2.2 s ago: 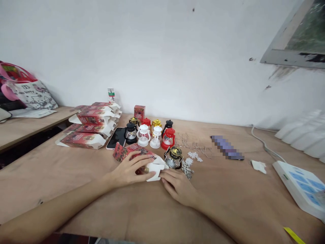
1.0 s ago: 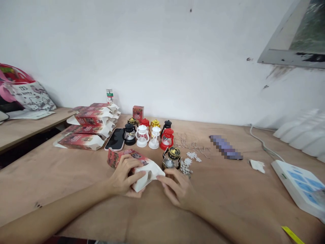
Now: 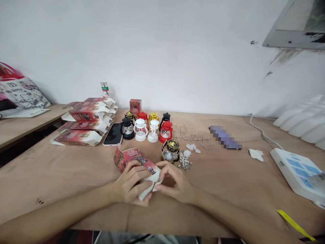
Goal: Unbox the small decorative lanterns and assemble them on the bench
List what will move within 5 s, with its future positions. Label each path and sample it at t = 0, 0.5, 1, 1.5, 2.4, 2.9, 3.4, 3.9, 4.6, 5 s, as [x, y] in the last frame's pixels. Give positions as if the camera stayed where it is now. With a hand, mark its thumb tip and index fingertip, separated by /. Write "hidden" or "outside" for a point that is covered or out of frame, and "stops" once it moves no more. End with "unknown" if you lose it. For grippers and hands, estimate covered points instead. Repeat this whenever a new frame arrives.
red printed cardboard box: [138, 169] [137, 169] [139, 169] [150, 165] [140, 158] [142, 160] [148, 158] [152, 156] [156, 158] [155, 157]
bronze lantern: [171, 152] [171, 152] [171, 152] [171, 152] [171, 152] [180, 148] [144, 139] [156, 128] [161, 138] [160, 139]
left hand: [149, 189]/[150, 185] [149, 188]/[150, 185] [151, 195]/[149, 194] [149, 202]/[152, 200] [141, 165]/[128, 143] [145, 166]/[138, 143] unknown
right hand: [155, 187]/[160, 182] [156, 182]/[158, 176] [154, 193]/[154, 168] unknown

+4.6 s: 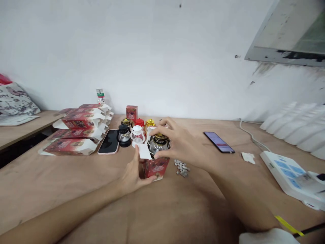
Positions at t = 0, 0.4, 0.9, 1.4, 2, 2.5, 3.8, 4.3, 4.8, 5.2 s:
red printed cardboard box: [154, 165] [154, 165] [156, 164] [154, 164] [152, 163] [160, 155] [140, 115] stops
bronze lantern: [159, 145] [159, 146] [160, 159] hidden hidden hidden hidden hidden hidden hidden
left hand: [154, 175]/[133, 143] [154, 175]/[132, 144] [153, 177]/[152, 154] [152, 177]/[150, 153] [155, 176]/[149, 147] unknown
right hand: [156, 153]/[152, 139] [156, 155]/[150, 144] [167, 144]/[156, 149] [157, 148]/[148, 129] [150, 169]/[140, 141] [158, 154]/[149, 131] [138, 116]/[130, 110] [157, 110]/[151, 108] [165, 135]/[161, 132] [172, 138]/[164, 135]

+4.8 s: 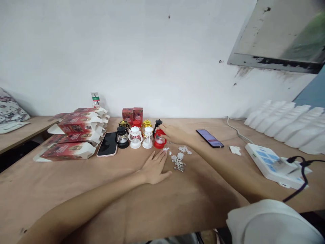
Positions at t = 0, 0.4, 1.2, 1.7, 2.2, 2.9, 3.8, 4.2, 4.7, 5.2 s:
red lantern: [160, 138] [164, 141] [163, 141] [158, 151] [155, 161] [153, 164] [146, 162] [148, 164] stops
left hand: [171, 174]/[168, 154] [175, 171]/[175, 168] [161, 158]/[161, 159] [155, 147]/[152, 149] [157, 155]/[152, 161] [158, 184]/[161, 152] [150, 171]/[147, 151] [152, 173]/[149, 153] stops
right hand: [162, 135]/[158, 132] [168, 138]/[161, 135] [166, 146]/[164, 135] [155, 164]/[160, 141] [159, 173]/[157, 152] [156, 170]/[153, 154] [173, 166]/[170, 168] [170, 160]/[167, 163] [155, 165]/[152, 167] [159, 159]/[158, 160]

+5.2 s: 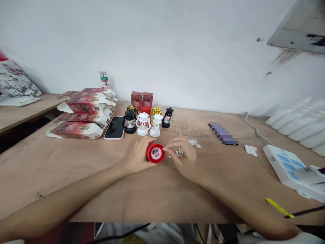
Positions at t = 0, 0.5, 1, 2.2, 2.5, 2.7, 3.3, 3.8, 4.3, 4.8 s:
small white battery cover: hidden hidden hidden hidden hidden hidden [179, 140] [157, 152] [156, 152] [157, 155]
right hand: [166, 148]/[166, 149] [169, 156]/[170, 158] [161, 151]/[160, 151] [191, 143]/[184, 143] [193, 148]/[184, 149] [190, 149]/[186, 151] [178, 143]/[182, 145] [162, 159]/[157, 159] [161, 162]/[154, 157] [160, 167]/[154, 159]

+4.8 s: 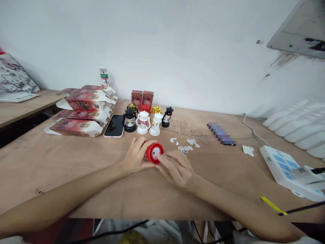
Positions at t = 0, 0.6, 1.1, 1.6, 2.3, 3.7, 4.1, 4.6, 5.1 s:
left hand: [159, 164]/[156, 142] [161, 163]/[158, 144] [160, 161]/[158, 145] [159, 161]/[158, 146] [154, 156]/[154, 143] [155, 157]/[159, 141] stops
right hand: [160, 166]/[154, 157] [163, 162]/[166, 154] [163, 162]/[169, 156] [163, 162]/[169, 156] [181, 138]/[179, 139] [170, 150]/[169, 148] [168, 149]/[164, 148] [164, 159]/[168, 146] [165, 159]/[166, 146]

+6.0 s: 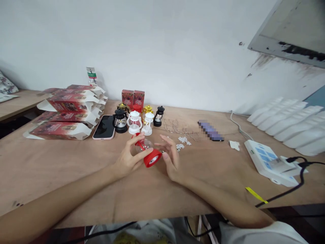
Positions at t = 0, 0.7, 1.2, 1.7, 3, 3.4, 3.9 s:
red lantern: [147, 150] [153, 145] [146, 139] [145, 138] [147, 141] [147, 142] [149, 146]
thin wire handle: hidden hidden hidden [195, 134] [166, 140] stops
left hand: [145, 157]/[152, 150] [150, 157]/[149, 139] [145, 146]/[139, 139] [144, 141]/[138, 138] [144, 140]/[140, 138] [143, 140]/[141, 138] [146, 145]/[144, 141]
right hand: [163, 153]/[161, 138] [160, 145]/[162, 140] [193, 134]/[197, 132] [198, 130]/[196, 131] [169, 138]/[167, 142] [168, 139]/[165, 142] [168, 142]/[161, 144]

